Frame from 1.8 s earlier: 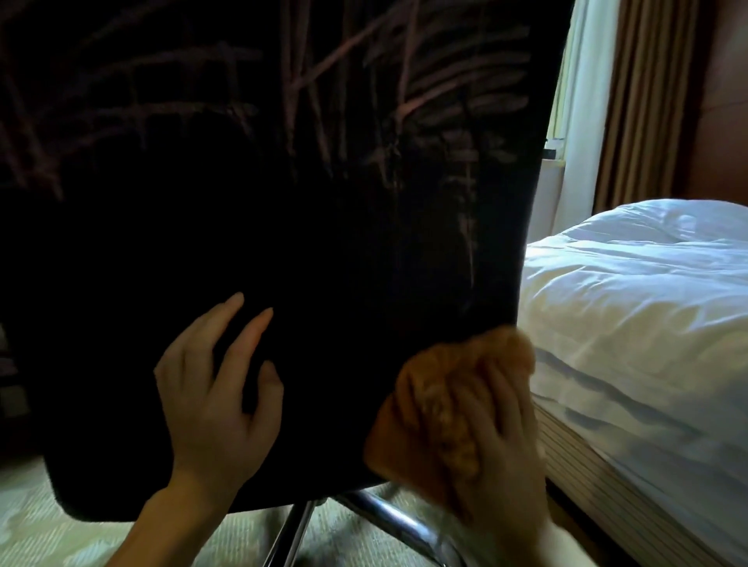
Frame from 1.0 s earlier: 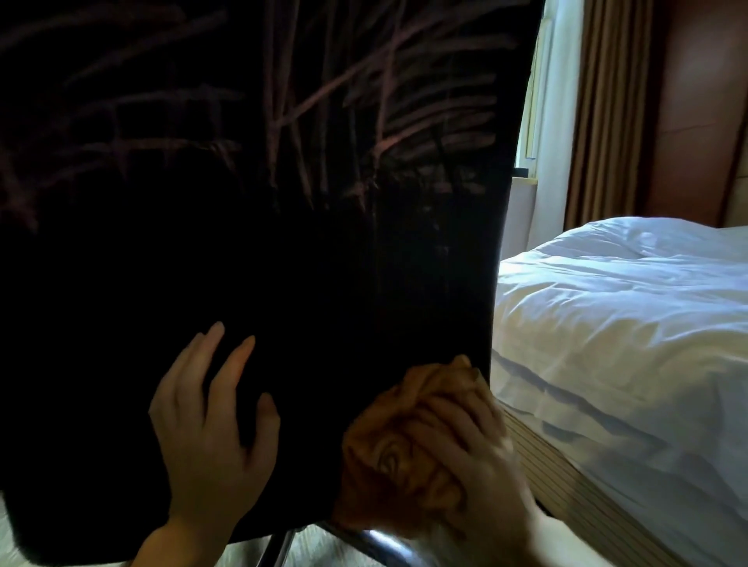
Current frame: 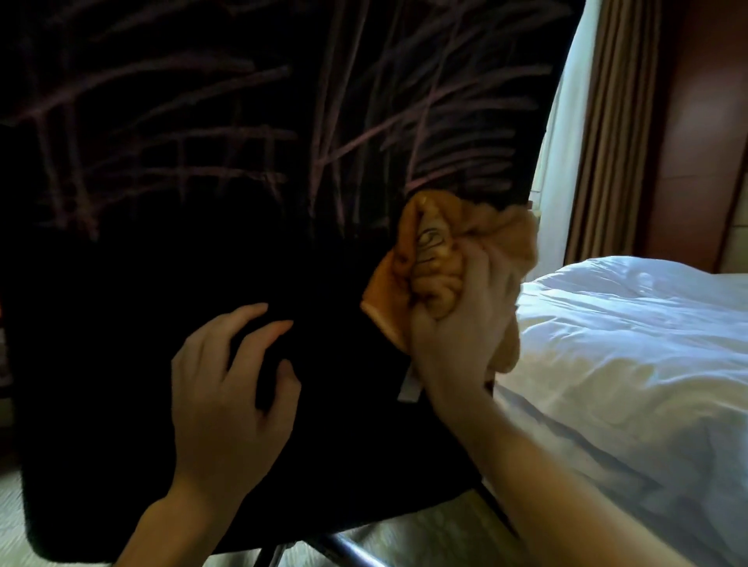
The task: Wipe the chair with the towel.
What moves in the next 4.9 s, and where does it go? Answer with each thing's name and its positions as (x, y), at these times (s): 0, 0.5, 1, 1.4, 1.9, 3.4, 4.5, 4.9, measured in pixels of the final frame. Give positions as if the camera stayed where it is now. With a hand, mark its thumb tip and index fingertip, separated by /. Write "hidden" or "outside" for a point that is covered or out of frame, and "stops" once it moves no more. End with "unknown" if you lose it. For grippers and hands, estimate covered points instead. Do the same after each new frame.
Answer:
orange towel: (444, 275) (474, 279) (275, 323) outside (135, 324) (121, 278) outside (129, 310)
black swivel chair: (280, 269) (280, 231) (299, 217) (307, 222) (300, 221) (317, 215) (286, 238) (283, 218)
left hand: (283, 356)/(276, 324) (125, 308)/(108, 279) (21, 301)/(1, 294) (64, 304)/(18, 301) outside/(7, 301) outside/(15, 293) outside/(41, 284) outside/(36, 290)
right hand: (422, 296)/(449, 249) (457, 297)/(479, 248) (227, 365)/(219, 349) outside (89, 361)/(59, 333) (61, 332)/(57, 297) outside (77, 418)/(72, 370)

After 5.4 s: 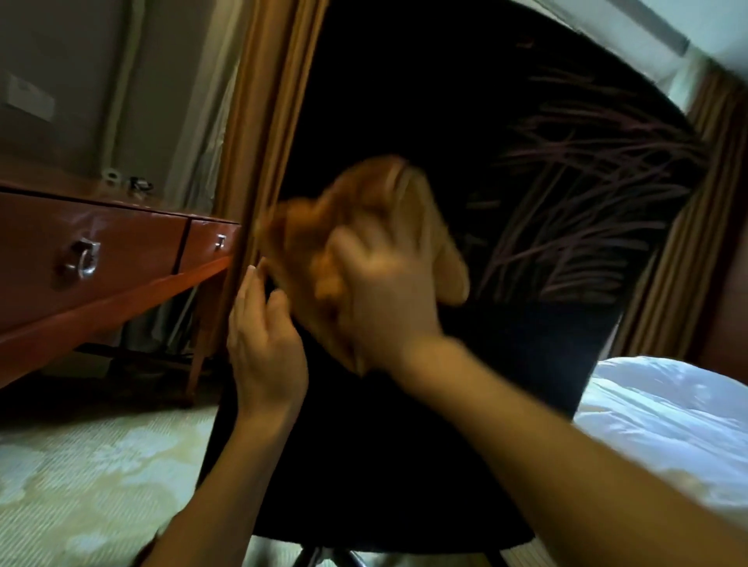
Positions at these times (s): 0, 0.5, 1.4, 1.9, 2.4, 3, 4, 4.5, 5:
orange towel: (351, 251) (499, 64) (522, 89) (494, 276) (449, 272) (500, 176) (424, 238) (453, 183) (568, 83)
black swivel chair: (444, 292) (434, 286) (432, 271) (437, 268) (440, 273) (439, 281) (450, 289) (488, 269) (498, 157)
left hand: (272, 288)/(259, 257) (373, 323)/(363, 266) (364, 325)/(375, 314) (359, 314)/(374, 313) (359, 313)/(373, 312) (362, 321)/(376, 326) (342, 280)/(358, 288) outside outside/(524, 41)
right hand: (332, 267)/(334, 245) (524, 37)/outside (527, 85)/(561, 13) (483, 283)/(498, 232) (432, 296)/(446, 254) (490, 203)/(514, 152) (422, 228)/(418, 210) (442, 208)/(439, 178) (522, 100)/(523, 90)

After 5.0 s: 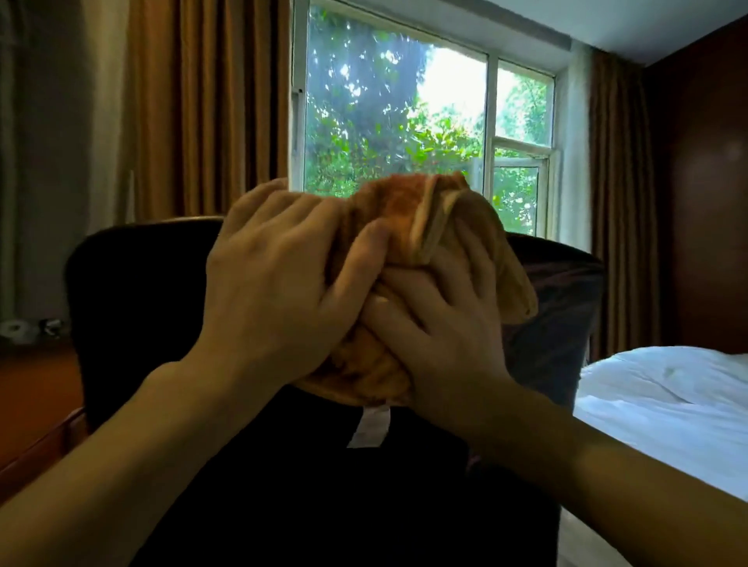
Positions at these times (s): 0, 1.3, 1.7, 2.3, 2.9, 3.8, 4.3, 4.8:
orange towel: (415, 269) (594, 272) (485, 558) (470, 440) (490, 382) (494, 509) (484, 427) (663, 246)
black swivel chair: (339, 427) outside outside outside (421, 548) (441, 564) (450, 539) outside
left hand: (373, 218)/(349, 233) (468, 235)/(460, 229) (497, 245)/(449, 221) (513, 228)/(455, 236) (487, 264)/(444, 230) (507, 272)/(450, 234) (508, 260)/(447, 227) (518, 267)/(450, 232)
right hand: (367, 302)/(366, 284) (550, 301)/(547, 242) outside (471, 489)/(439, 470) (482, 420)/(461, 405) (497, 544)/(472, 541) (471, 466)/(457, 437) (636, 267)/(621, 212)

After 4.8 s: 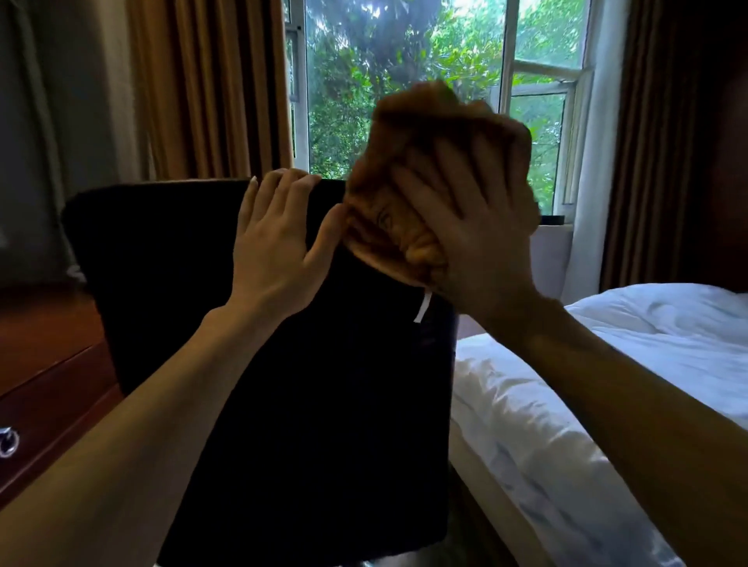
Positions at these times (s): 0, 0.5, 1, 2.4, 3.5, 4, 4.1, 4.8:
orange towel: (432, 187) (408, 392) (406, 342) (421, 392) (374, 328) (433, 321) (441, 319) (471, 323)
black swivel chair: (292, 380) (292, 379) (289, 385) (295, 380) (329, 394) (354, 437) (367, 434) (396, 416)
left hand: (334, 205)/(316, 182) (328, 201)/(314, 179) (324, 199)/(311, 182) (339, 220)/(318, 179) (361, 182)/(359, 173) (381, 256)/(384, 223) (399, 254)/(400, 223) (398, 287)/(393, 291)
right hand: (412, 203)/(407, 164) (392, 395)/(393, 382) (402, 356)/(400, 344) (413, 411)/(408, 378) (371, 329)/(374, 298) (436, 302)/(440, 283) (444, 302)/(446, 283) (473, 322)/(478, 297)

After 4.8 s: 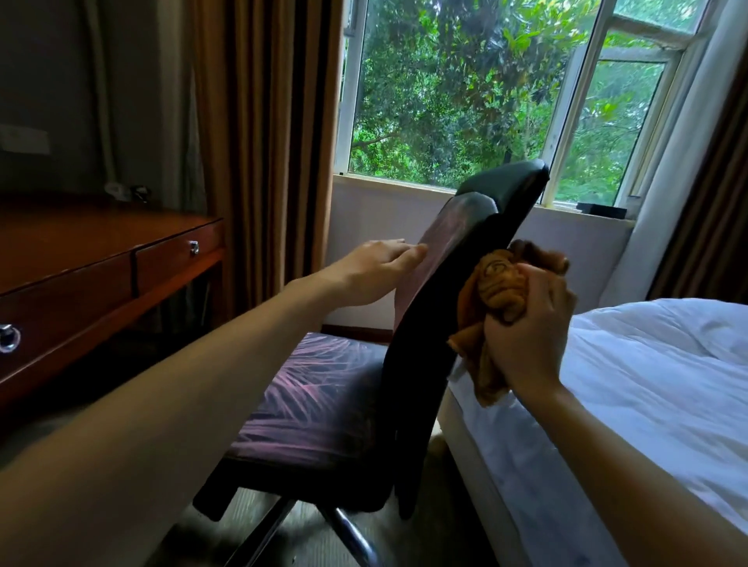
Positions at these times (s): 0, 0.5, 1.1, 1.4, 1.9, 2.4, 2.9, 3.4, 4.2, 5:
orange towel: (497, 306) (419, 409) (438, 478) (414, 483) (387, 482) (394, 452) (345, 452) (304, 454) (356, 410) (116, 561)
black swivel chair: (392, 392) (357, 420) (358, 411) (362, 406) (361, 403) (356, 401) (360, 384) (359, 390) (326, 396) (316, 426)
left hand: (420, 250)/(414, 256) (245, 360)/(250, 386) (147, 465)/(144, 502) (186, 440)/(184, 471) (175, 452)/(145, 459) (186, 466)/(160, 483) (161, 473)/(183, 495) (166, 469)/(188, 491) (172, 520)/(215, 550) outside/(93, 566)
right hand: (499, 306)/(512, 278) (421, 407)/(429, 368) (445, 476)/(457, 437) (412, 491)/(428, 460) (380, 502)/(396, 458) (385, 475)/(395, 435) (361, 447)/(361, 412) (287, 484)/(278, 446) (373, 414)/(366, 371) outside/(96, 536)

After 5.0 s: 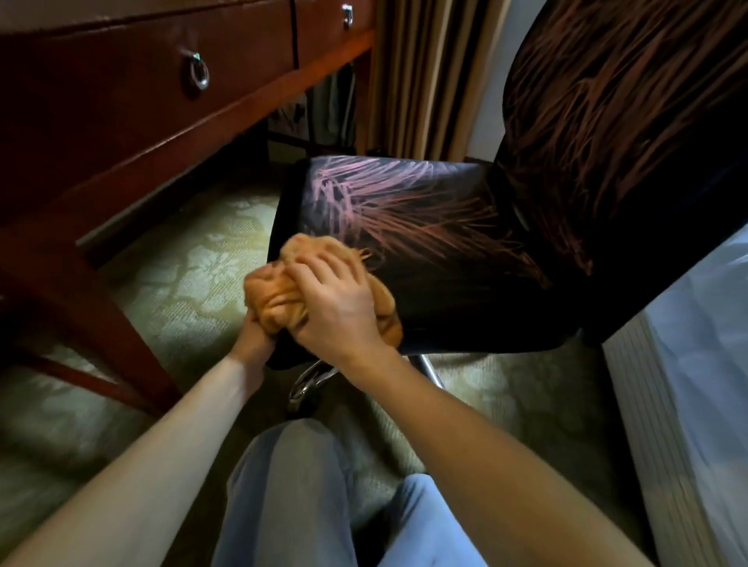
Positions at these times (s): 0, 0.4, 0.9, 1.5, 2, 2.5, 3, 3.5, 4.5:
orange towel: (310, 292) (511, 203) (316, 270) (496, 239) (357, 190) (343, 264) (318, 246) (331, 306) (356, 339)
black swivel chair: (485, 234) (465, 251) (474, 233) (459, 223) (459, 230) (454, 230) (451, 227) (448, 231) (453, 225)
left hand: (281, 305)/(287, 296) (277, 273)/(274, 278) (272, 277)/(302, 277) (259, 240)/(271, 267) (241, 250)/(284, 267) (244, 245)/(281, 266) (265, 298)/(290, 312) (292, 301)/(299, 317) (293, 306)/(295, 322)
right hand: (296, 317)/(293, 269) (481, 230)/(481, 185) (286, 290)/(288, 257) (445, 241)/(463, 220) (377, 162)/(376, 151) (330, 279)/(323, 263) (301, 263)/(306, 196) (319, 338)/(308, 306) (365, 359)/(351, 333)

